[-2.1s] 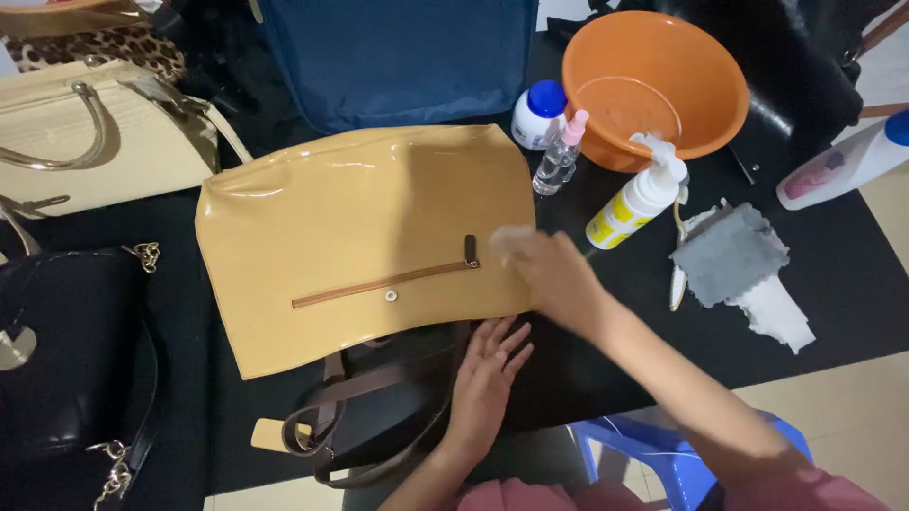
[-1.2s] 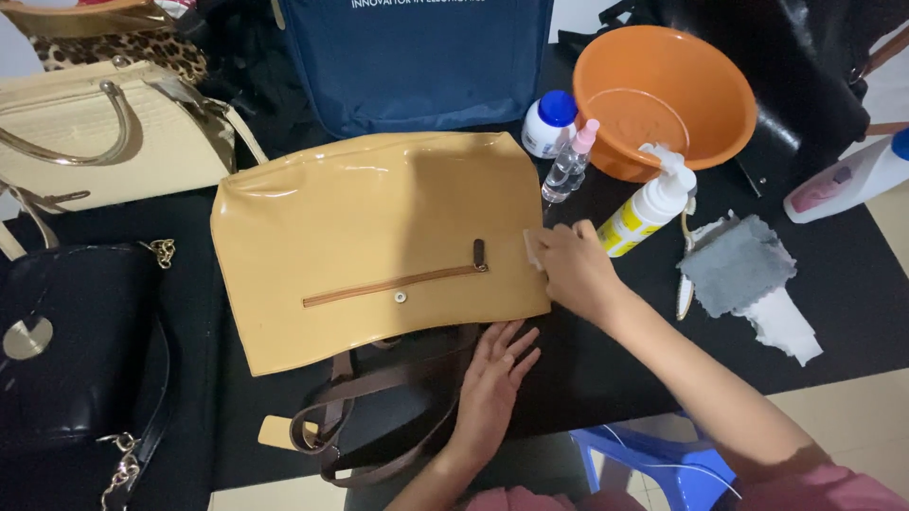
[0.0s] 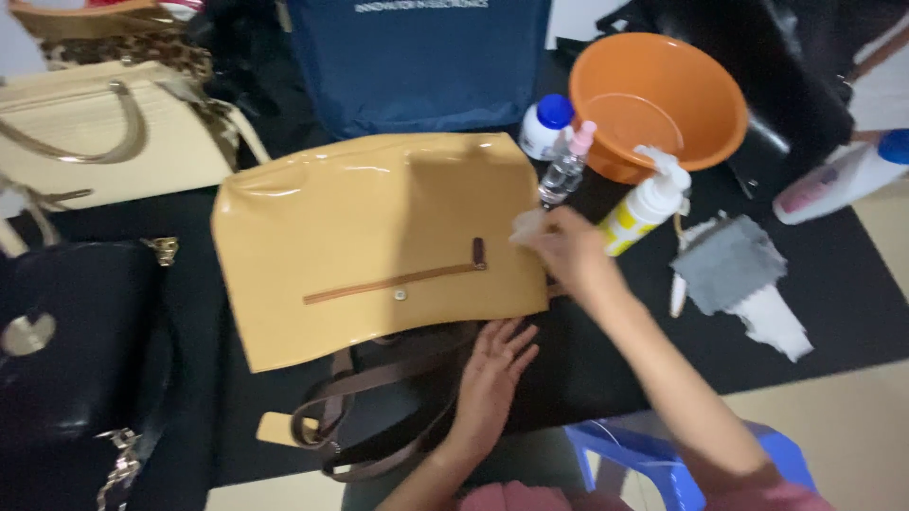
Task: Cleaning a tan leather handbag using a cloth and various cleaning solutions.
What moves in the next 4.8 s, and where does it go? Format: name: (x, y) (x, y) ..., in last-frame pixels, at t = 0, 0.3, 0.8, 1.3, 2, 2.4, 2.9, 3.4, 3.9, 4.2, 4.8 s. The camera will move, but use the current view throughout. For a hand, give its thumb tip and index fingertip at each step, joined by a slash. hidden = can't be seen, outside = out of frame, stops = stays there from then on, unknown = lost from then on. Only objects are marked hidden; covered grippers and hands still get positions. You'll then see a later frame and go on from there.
small white wiping cloth: (527, 227) (507, 287) (509, 294) (496, 284) (516, 268) (506, 307) (540, 273) (550, 306) (497, 329) (500, 285) (469, 270)
left hand: (508, 349)/(505, 322) (506, 346)/(505, 317) (505, 342)/(506, 313) (505, 345)/(501, 317) (504, 344)/(503, 316) (506, 345)/(505, 318) (531, 311)/(531, 292) (518, 301)/(515, 292) (506, 293)/(507, 291) (486, 276)/(481, 269) (460, 242)/(472, 245)
right hand: (526, 239)/(539, 238) (518, 289)/(491, 292) (513, 298)/(514, 299) (506, 293)/(482, 288) (535, 273)/(514, 277) (522, 307)/(516, 321) (565, 275)/(554, 275) (614, 269)/(599, 282) (489, 323)/(499, 312) (542, 244)/(524, 227) (521, 328)/(498, 310)

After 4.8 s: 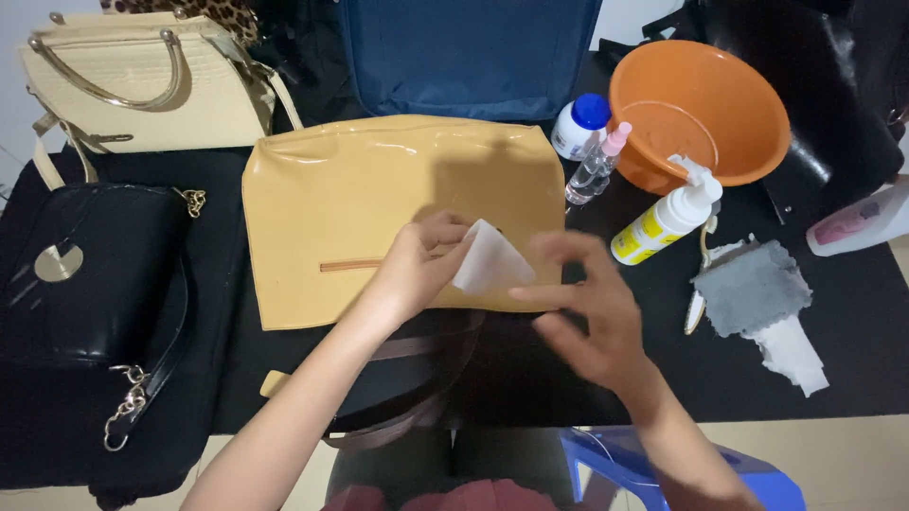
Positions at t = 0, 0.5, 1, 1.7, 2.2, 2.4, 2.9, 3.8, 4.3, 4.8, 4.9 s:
small white wiping cloth: (490, 261) (493, 321) (588, 248) (538, 295) (539, 276) (531, 238) (517, 259) (489, 279) (466, 272) (463, 274) (451, 282)
left hand: (485, 232)/(496, 237) (489, 320)/(475, 308) (513, 344)/(519, 314) (505, 331)/(508, 305) (500, 330)/(508, 303) (495, 328)/(508, 300) (492, 323)/(507, 300) (460, 311)/(505, 301) (457, 307)/(505, 296) (441, 305)/(502, 300) (441, 306)/(504, 295)
right hand: (536, 321)/(516, 301) (509, 316)/(494, 321) (573, 257)/(563, 240) (555, 310)/(530, 288) (557, 287)/(529, 275) (541, 252)/(525, 228) (531, 277)/(507, 254) (503, 299)/(475, 277) (481, 285)/(453, 268) (479, 288)/(451, 269) (474, 302)/(447, 280)

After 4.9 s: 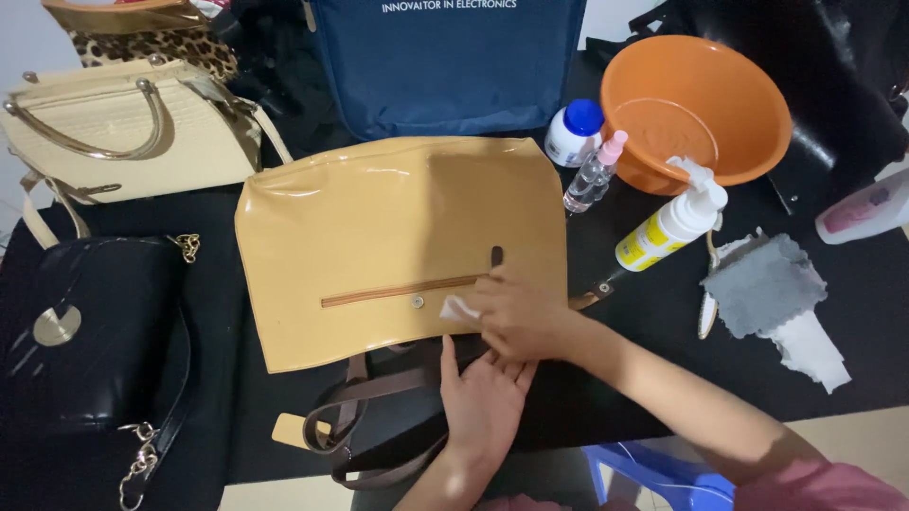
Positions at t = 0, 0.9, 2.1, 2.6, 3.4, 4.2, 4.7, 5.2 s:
small white wiping cloth: (457, 308) (518, 281) (541, 286) (546, 270) (548, 270) (543, 293) (550, 284) (540, 269)
right hand: (482, 326)/(453, 306) (535, 293)/(513, 282) (549, 302)/(531, 281) (565, 282)/(541, 266) (566, 284)/(542, 266) (561, 314)/(535, 289) (567, 299)/(554, 300) (554, 285)/(535, 264)

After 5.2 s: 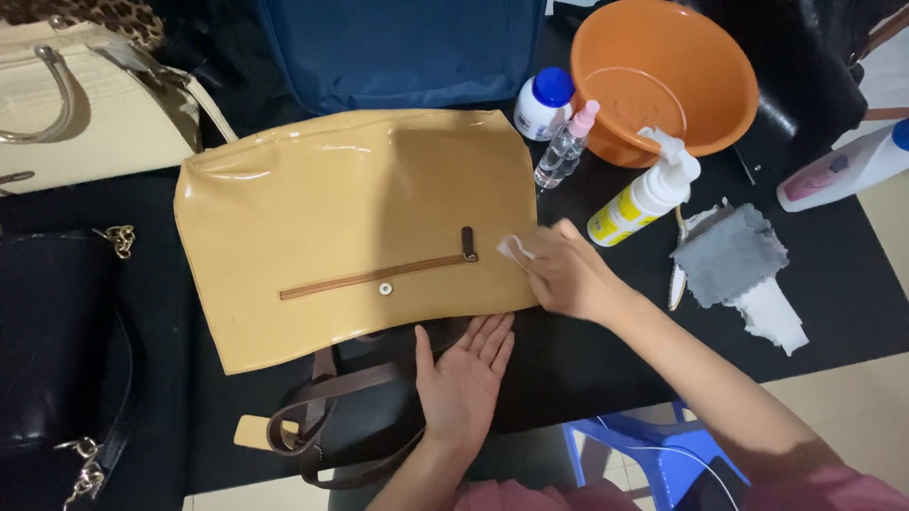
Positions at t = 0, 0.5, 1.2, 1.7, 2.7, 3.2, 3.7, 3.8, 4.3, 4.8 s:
small white wiping cloth: (513, 248) (497, 240) (497, 264) (491, 244) (466, 224) (451, 228) (445, 192) (419, 189) (411, 180) (401, 269)
left hand: (417, 326)/(490, 305) (416, 322)/(488, 301) (417, 327)/(485, 307) (412, 324)/(484, 301) (415, 334)/(488, 312) (416, 330)/(491, 305) (415, 329)/(491, 303) (415, 329)/(491, 305) (415, 329)/(488, 309) (246, 431)/(321, 434)
right hand: (527, 265)/(507, 244) (511, 258)/(494, 230) (506, 284)/(493, 269) (505, 260)/(507, 270) (482, 252)/(457, 217) (481, 232)/(436, 237) (457, 205)/(432, 183) (426, 201)/(414, 185) (422, 193)/(398, 171) (429, 283)/(382, 259)

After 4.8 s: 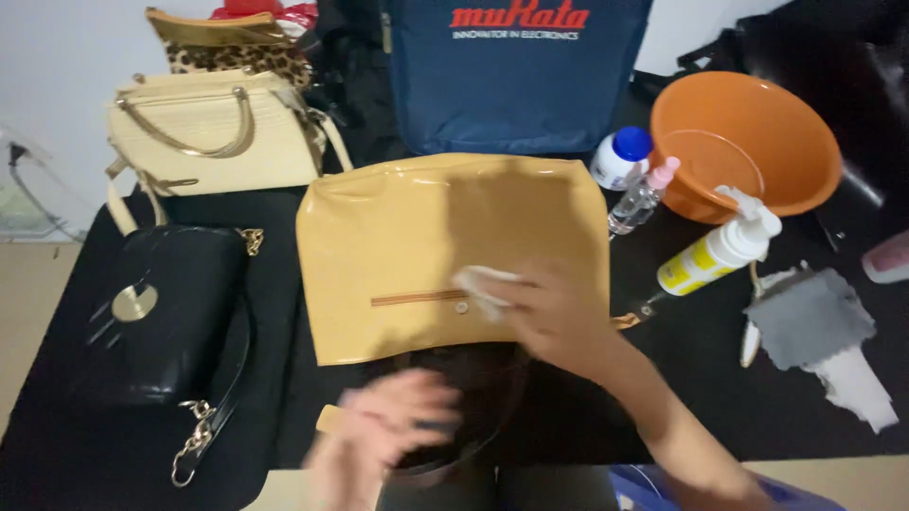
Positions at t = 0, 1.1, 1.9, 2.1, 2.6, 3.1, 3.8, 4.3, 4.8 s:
small white wiping cloth: (486, 290) (678, 344) (678, 344) (678, 344) (678, 344) (678, 344) (347, 302) (328, 321) (335, 324)
white pump bottle with yellow label: (714, 257) (755, 260) (360, 290) (361, 289) (670, 230) (710, 266) stops
left hand: (353, 406)/(412, 421) (328, 351)/(299, 332) (326, 352)/(292, 332) (325, 352)/(291, 332) (321, 352)/(293, 331) (310, 346)/(292, 325) (282, 330)/(308, 309) (288, 338)/(296, 313) (269, 339)/(285, 309)
right hand: (512, 304)/(474, 278) (778, 240)/(879, 230) (347, 312)/(319, 289) (346, 311)/(322, 289) (643, 226)/(708, 143) (768, 269)/(849, 241) (358, 287)/(342, 284) (342, 324)/(325, 329) (324, 315)/(318, 326)

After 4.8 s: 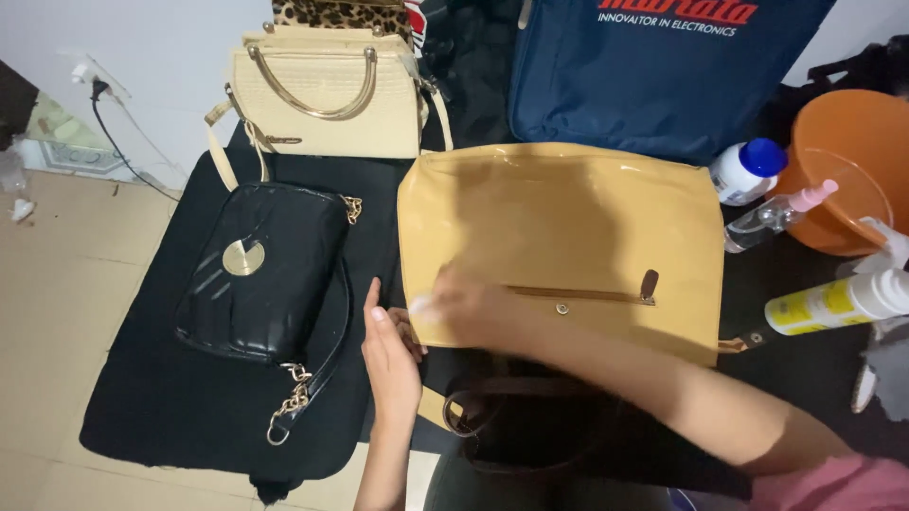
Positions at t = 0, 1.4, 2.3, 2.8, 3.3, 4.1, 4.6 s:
small white wiping cloth: (423, 305) (411, 324) (421, 293) (419, 280) (416, 274) (421, 283) (424, 289)
left hand: (370, 313)/(378, 283) (373, 308)/(382, 284) (421, 325)/(376, 281) (423, 327)/(371, 273) (423, 328)/(369, 274) (428, 320)/(372, 272) (428, 322)/(371, 274)
right hand: (414, 295)/(405, 304) (438, 327)/(417, 348) (420, 307)/(414, 310) (412, 292)/(421, 287) (410, 284)/(420, 279) (414, 290)/(419, 292) (417, 296)/(419, 300)

